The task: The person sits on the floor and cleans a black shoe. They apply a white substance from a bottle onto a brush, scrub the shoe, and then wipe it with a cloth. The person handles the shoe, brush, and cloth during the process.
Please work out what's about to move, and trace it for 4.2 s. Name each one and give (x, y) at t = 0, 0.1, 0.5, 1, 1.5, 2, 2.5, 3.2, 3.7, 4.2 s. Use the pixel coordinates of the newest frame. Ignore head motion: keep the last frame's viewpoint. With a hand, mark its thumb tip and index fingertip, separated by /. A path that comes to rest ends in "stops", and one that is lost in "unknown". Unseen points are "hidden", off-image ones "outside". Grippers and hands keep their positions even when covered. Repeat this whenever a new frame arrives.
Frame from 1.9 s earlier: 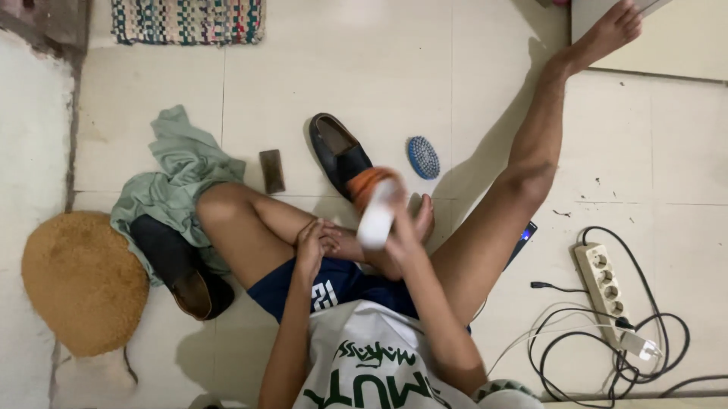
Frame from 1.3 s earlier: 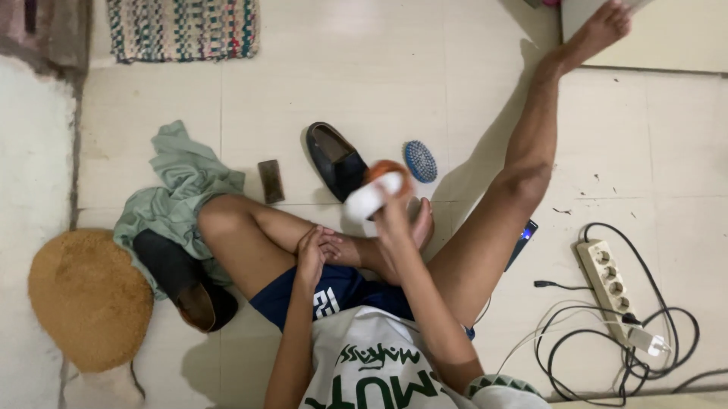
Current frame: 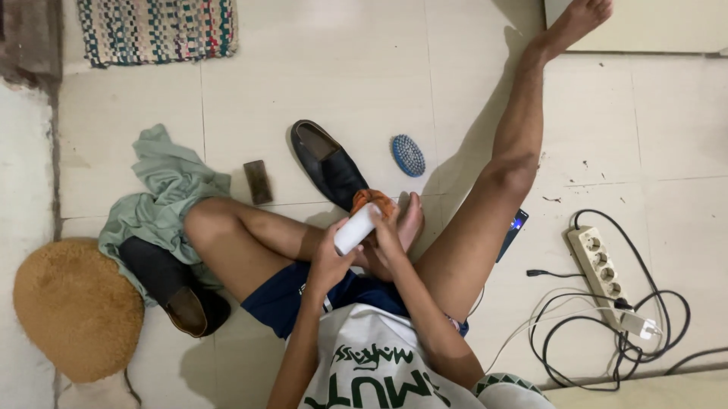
white plastic bottle: (356, 229) (354, 227) (334, 232) (315, 252) (308, 259) (305, 239) (246, 211) (257, 201) (401, 219) (395, 219)
black bottle cap: hidden (382, 212) (373, 215) (354, 246) (356, 253) (344, 223) (212, 193) (220, 185) (391, 211) (379, 214)
orange patterned cloth: (375, 204) (379, 206) (393, 211) (392, 209) (391, 210) (506, 256) (507, 315) stops
left hand: (363, 245)/(346, 217) (348, 239)/(340, 225) (321, 235)/(318, 230) (275, 239)/(306, 248) (275, 244)/(276, 242) (277, 239)/(279, 238) (254, 224)/(281, 207) (254, 206)/(290, 187) (363, 207)/(358, 186) (382, 215)/(381, 196)
right hand: (369, 205)/(384, 198) (403, 198)/(416, 190) (410, 193)/(416, 183) (409, 193)/(414, 184) (410, 197)/(414, 188) (521, 246)/(524, 269) (475, 251)/(492, 250) (321, 271)/(325, 249) (381, 228)/(402, 200) (384, 231)/(390, 202)

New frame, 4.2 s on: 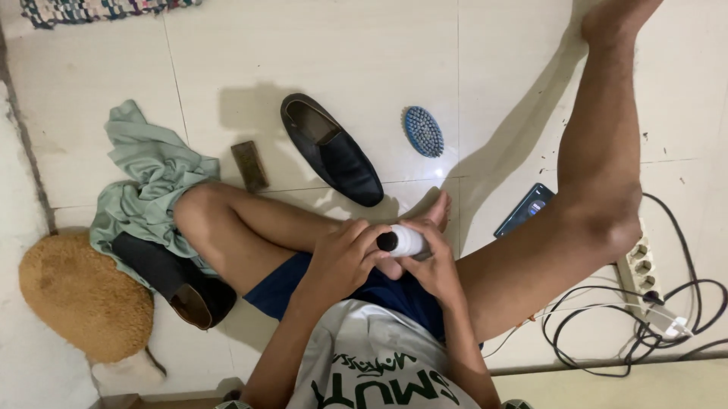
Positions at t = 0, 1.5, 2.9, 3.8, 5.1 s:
white plastic bottle: (406, 241) (453, 187) (448, 123) (446, 124) (381, 221)
black bottle cap: (387, 241) hidden (321, 211) (319, 211) (361, 224)
left hand: (389, 250)/(389, 223) (354, 206)/(346, 207) (326, 218)/(320, 207) (324, 220)/(319, 207) (367, 232)/(354, 217)
right hand: (393, 254)/(401, 221) (444, 201)/(466, 176) (452, 139)/(453, 108) (452, 143)/(452, 110) (372, 238)/(376, 206)

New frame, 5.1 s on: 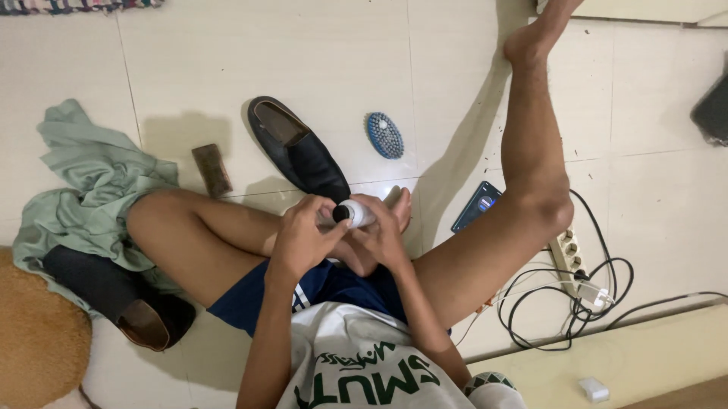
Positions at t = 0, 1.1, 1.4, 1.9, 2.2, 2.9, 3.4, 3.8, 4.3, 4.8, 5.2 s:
white plastic bottle: (356, 214) (359, 252) (359, 252) (363, 307) (366, 338) (374, 314) (251, 231) (256, 218) (244, 183) (245, 175) (245, 175)
black bottle cap: (340, 212) (343, 258) (342, 251) (351, 293) (364, 322) (357, 331) (239, 240) (251, 217) (238, 179) (234, 174) (234, 174)
orange patterned cloth: (488, 302) (488, 302) (488, 302) (488, 302) (488, 302) (488, 302) (488, 302) (488, 302) (488, 302) (488, 302) (478, 285)
blue oval scrub brush: (384, 135) (384, 135) (384, 135) (384, 135) (384, 135) (384, 135) (384, 135) (382, 136) (386, 166) (393, 189) (393, 189)
left hand: (346, 220)/(333, 206) (347, 264)/(343, 244) (348, 259)/(329, 248) (347, 299)/(359, 273) (364, 325)/(378, 292) (368, 337)/(353, 308) (254, 236)/(226, 225) (265, 218)/(245, 210) (248, 180)/(229, 171) (270, 211)/(226, 207) (333, 244)/(307, 225)
right hand: (347, 231)/(351, 199) (340, 269)/(351, 230) (342, 266)/(360, 230) (356, 312)/(341, 279) (376, 338)/(339, 306) (398, 272)/(375, 253) (395, 211)/(419, 189) (378, 158)/(413, 126) (378, 185)/(405, 159) (527, 261)/(552, 263) (485, 262)/(504, 257)

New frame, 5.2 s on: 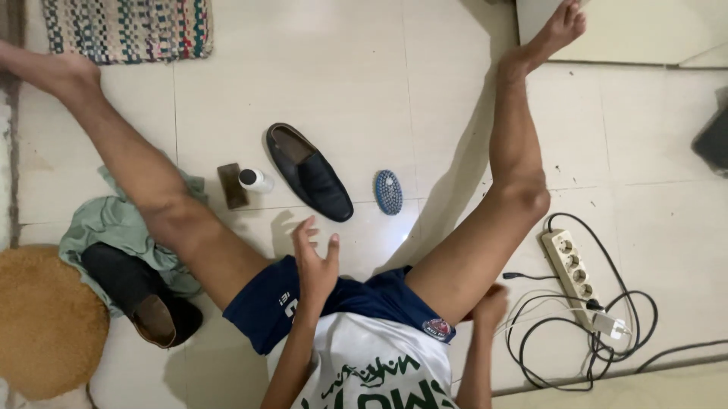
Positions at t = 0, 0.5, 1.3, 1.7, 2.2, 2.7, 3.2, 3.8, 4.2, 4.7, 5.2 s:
orange patterned cloth: (482, 302) (372, 252) (343, 254) (325, 256) stops
blue oval scrub brush: (388, 192) (388, 192) (388, 192) (396, 186) (395, 183) (381, 211) (387, 215) (354, 213) (360, 217) (344, 218) (360, 247)
black leather loafer: (309, 172) (309, 172) (309, 172) (309, 172) (309, 172) (321, 183) (331, 205) (329, 205) (331, 206) (325, 206) (336, 204)
left hand: (334, 236)/(311, 218) (380, 265)/(373, 256) (341, 241)/(337, 242) (323, 246)/(320, 240) (321, 158)/(320, 159) (338, 166)/(328, 169) (321, 196)/(319, 204) (320, 199)/(324, 187) (324, 197)/(330, 187) (313, 198)/(321, 195) (327, 186)/(334, 196)
right hand: (489, 279)/(509, 275) (388, 243)/(372, 225) (344, 236)/(342, 242) (379, 219)/(401, 199) (387, 201)/(408, 177) (368, 223)/(389, 206) (371, 229)/(384, 215) (345, 234)/(376, 198) (371, 217)/(375, 211) (344, 231)/(352, 199) (361, 260)/(371, 233)

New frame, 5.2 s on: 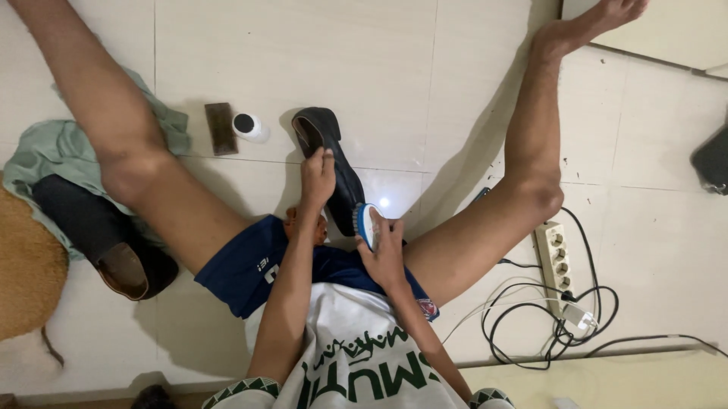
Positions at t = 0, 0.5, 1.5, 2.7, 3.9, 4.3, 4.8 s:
blue oval scrub brush: (367, 227) (344, 172) (352, 172) (339, 188) (337, 227) (328, 170) (347, 233)
black leather loafer: (334, 170) (323, 169) (330, 165) (313, 156) (316, 159) (310, 155) (320, 161)
left hand: (327, 150)/(333, 161) (311, 151)/(316, 170) (323, 144)/(325, 165) (295, 148)/(306, 159) (294, 150)/(307, 158) (296, 149)/(308, 154) (298, 145)/(307, 155)
right hand: (358, 236)/(372, 208) (330, 181)/(348, 152) (341, 181)/(358, 153) (325, 199)/(333, 170) (326, 238)/(331, 209) (314, 182)/(322, 152) (338, 243)/(343, 215)

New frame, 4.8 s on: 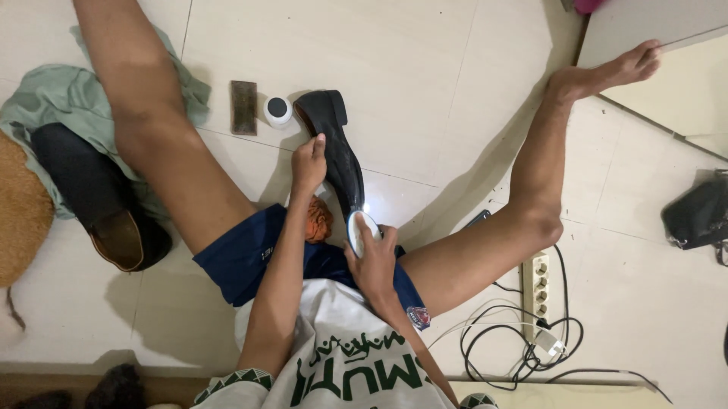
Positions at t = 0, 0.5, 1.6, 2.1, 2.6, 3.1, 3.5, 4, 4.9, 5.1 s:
blue oval scrub brush: (362, 233) (352, 159) (354, 149) (357, 202) (351, 145) (361, 199) (348, 143) (361, 194) (359, 200) (356, 193)
left hand: (321, 137)/(326, 149) (325, 136)/(328, 151) (329, 133)/(329, 151) (329, 136)/(333, 143) (323, 135)/(329, 138) (327, 135)/(329, 135) stops
right hand: (349, 242)/(360, 214) (334, 171)/(350, 141) (335, 159)/(353, 132) (339, 212)/(359, 184) (334, 155)/(352, 127) (342, 210)/(360, 180) (331, 151)/(351, 124) (343, 204)/(363, 175) (341, 210)/(359, 183) (339, 202)/(355, 176)

